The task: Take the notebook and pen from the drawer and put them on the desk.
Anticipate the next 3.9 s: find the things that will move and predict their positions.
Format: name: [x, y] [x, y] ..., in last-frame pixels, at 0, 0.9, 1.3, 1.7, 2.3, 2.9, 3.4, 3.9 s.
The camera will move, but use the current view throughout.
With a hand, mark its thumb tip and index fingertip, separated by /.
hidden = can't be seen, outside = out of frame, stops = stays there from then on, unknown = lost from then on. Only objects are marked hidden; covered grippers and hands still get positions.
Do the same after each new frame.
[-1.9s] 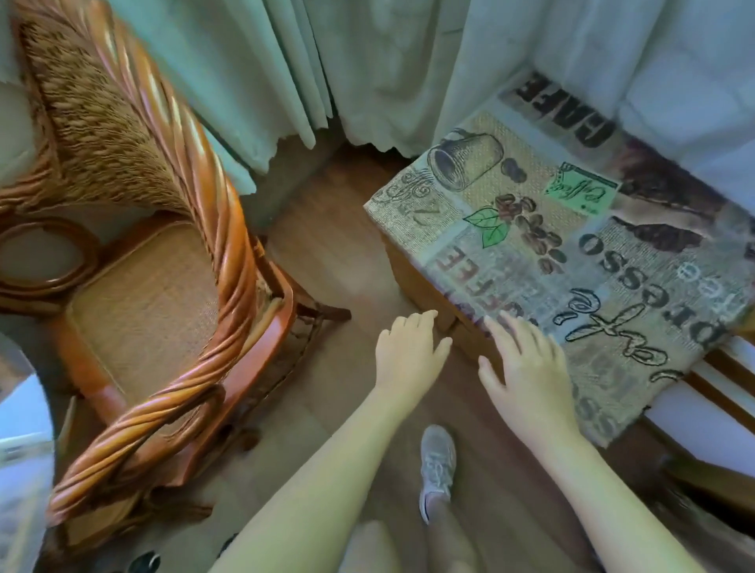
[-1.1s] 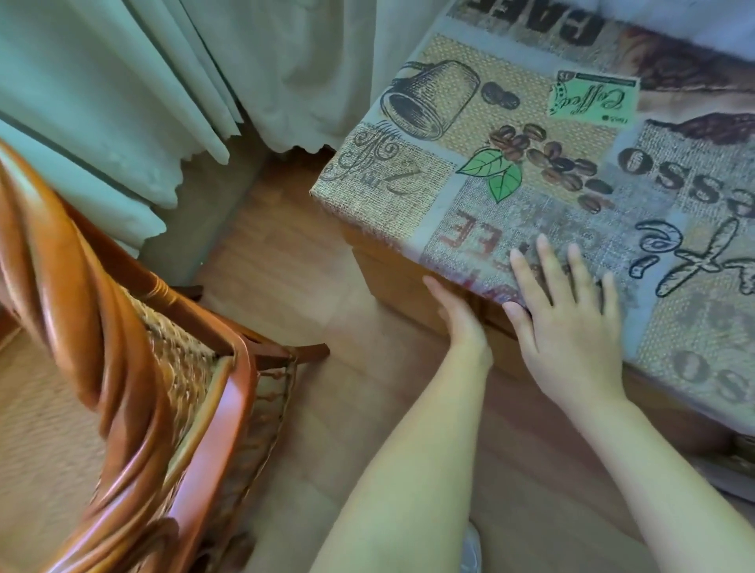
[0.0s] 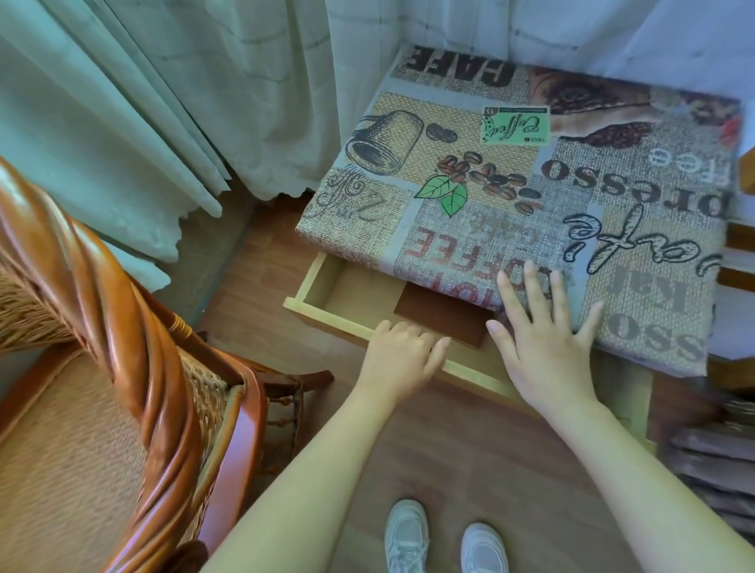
light wooden drawer: [468, 351] [456, 385] stops
brown leather notebook: [446, 313] [446, 313] [446, 313] [446, 328] [439, 341] [431, 349] [428, 389] [471, 487]
slim silver-white pen: hidden [502, 354] [502, 354] [487, 344] [485, 354] [483, 354] [491, 391] [528, 439]
left hand: [440, 335]/[417, 360] [438, 368]/[427, 312] [442, 378]/[410, 302] [444, 378]/[417, 304] [429, 370]/[409, 307] [420, 374]/[400, 310] [419, 395]/[396, 316] [435, 443]/[401, 335]
right hand: [492, 322]/[505, 273] [492, 360]/[515, 311] [469, 389]/[497, 343] [451, 373]/[472, 334] [465, 357]/[487, 332] [469, 354]/[488, 326] [475, 378]/[497, 343] [508, 419]/[538, 369]

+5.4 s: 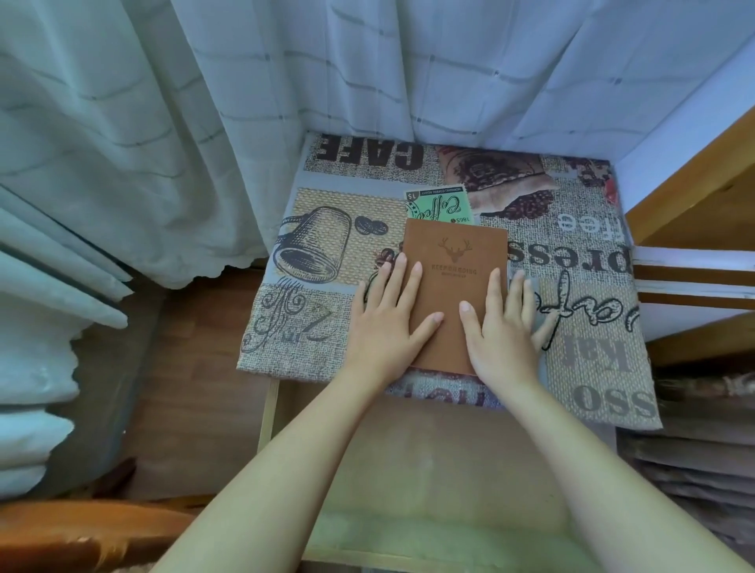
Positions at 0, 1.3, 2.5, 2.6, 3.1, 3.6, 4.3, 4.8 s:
light wooden drawer: [442, 473] [442, 480] [456, 427] stops
brown leather notebook: [451, 295] [454, 296] [454, 296] [454, 296] [454, 296] [458, 297] [471, 286] [607, 144]
slim silver-white pen: hidden [511, 302] [511, 302] [511, 302] [511, 302] [512, 301] [523, 299] [709, 230]
left hand: [438, 311]/[415, 260] outside/[443, 479] [441, 361]/[443, 332] [441, 381]/[442, 329] [443, 304]/[405, 254] [446, 304]/[404, 248] [440, 297]/[420, 242] [513, 189]/[449, 46]
right hand: [466, 302]/[499, 269] [444, 428]/[449, 374] [493, 399]/[479, 342] [484, 406]/[477, 344] [507, 318]/[521, 294] [514, 314]/[524, 294] [528, 292]/[525, 277] outside/[741, 150]

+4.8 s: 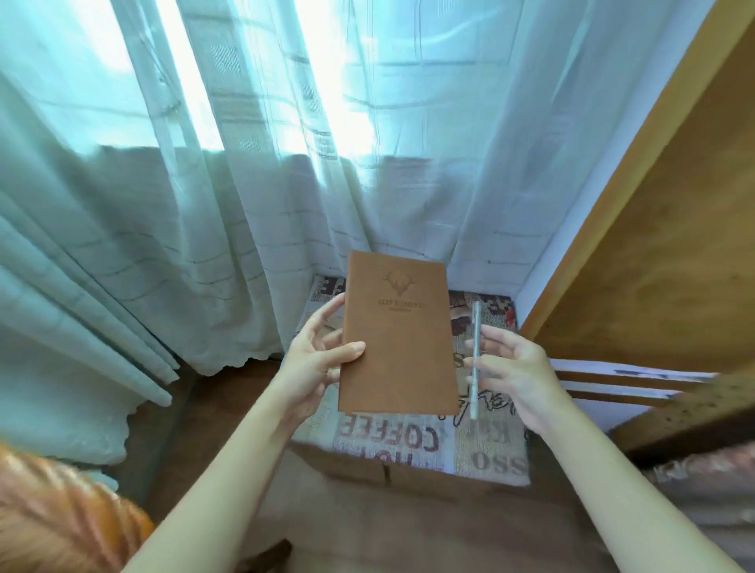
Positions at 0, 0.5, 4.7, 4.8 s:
brown leather notebook: [399, 334] [472, 286] hidden hidden
slim silver-white pen: [475, 359] [648, 310] hidden hidden
left hand: [364, 350]/[351, 298] [400, 314]/[383, 215] unknown
right hand: [471, 361]/[477, 328] [664, 314]/[671, 241] unknown

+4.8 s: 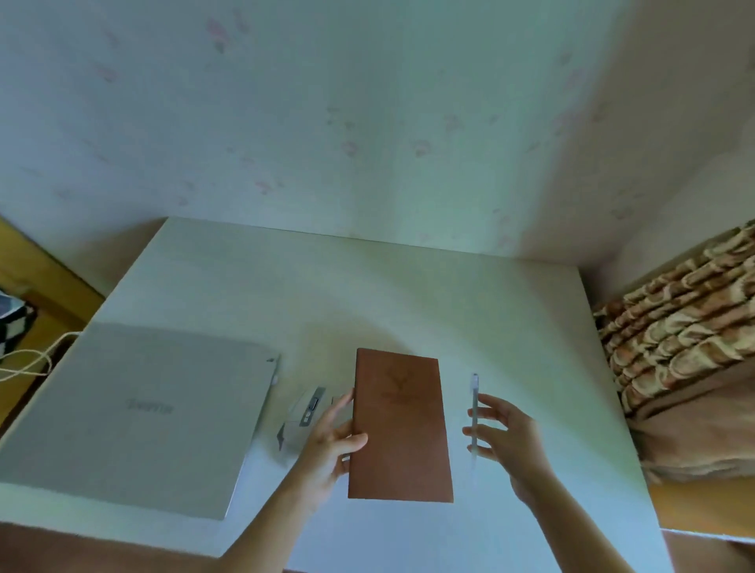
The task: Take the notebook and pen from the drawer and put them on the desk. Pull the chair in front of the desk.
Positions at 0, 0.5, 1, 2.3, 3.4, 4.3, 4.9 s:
slim silver-white pen: [474, 422] [465, 432] [459, 431] [448, 440] stops
left hand: [371, 445]/[359, 395] [374, 433]/[362, 394] [408, 507]/[407, 429] [414, 419]/[418, 390] outside unknown
right hand: [476, 431]/[476, 401] [463, 435]/[463, 410] [460, 432]/[463, 411] [500, 431]/[493, 410] unknown

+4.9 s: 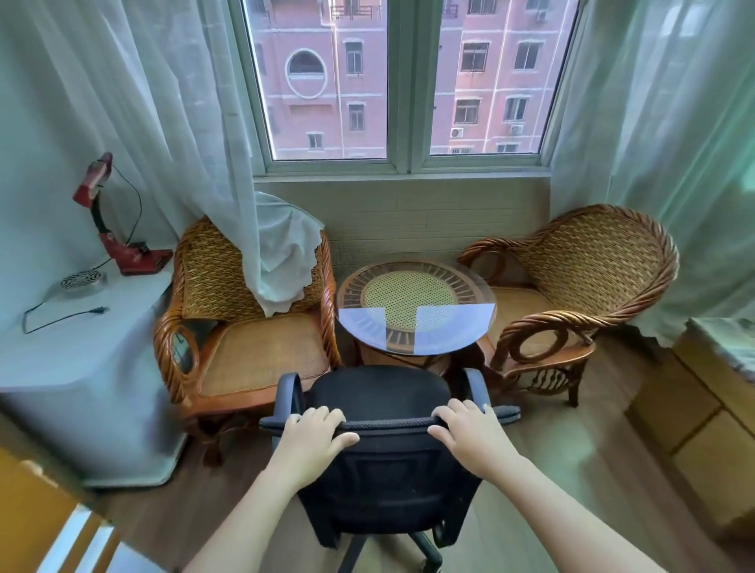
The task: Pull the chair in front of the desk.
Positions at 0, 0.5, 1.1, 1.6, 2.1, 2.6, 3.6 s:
black office chair: [387, 455] [396, 523] outside outside hidden hidden hidden
left hand: [358, 432]/[341, 420] [364, 525]/[347, 515] outside unknown
right hand: [430, 423]/[433, 413] [457, 502]/[454, 482] outside unknown

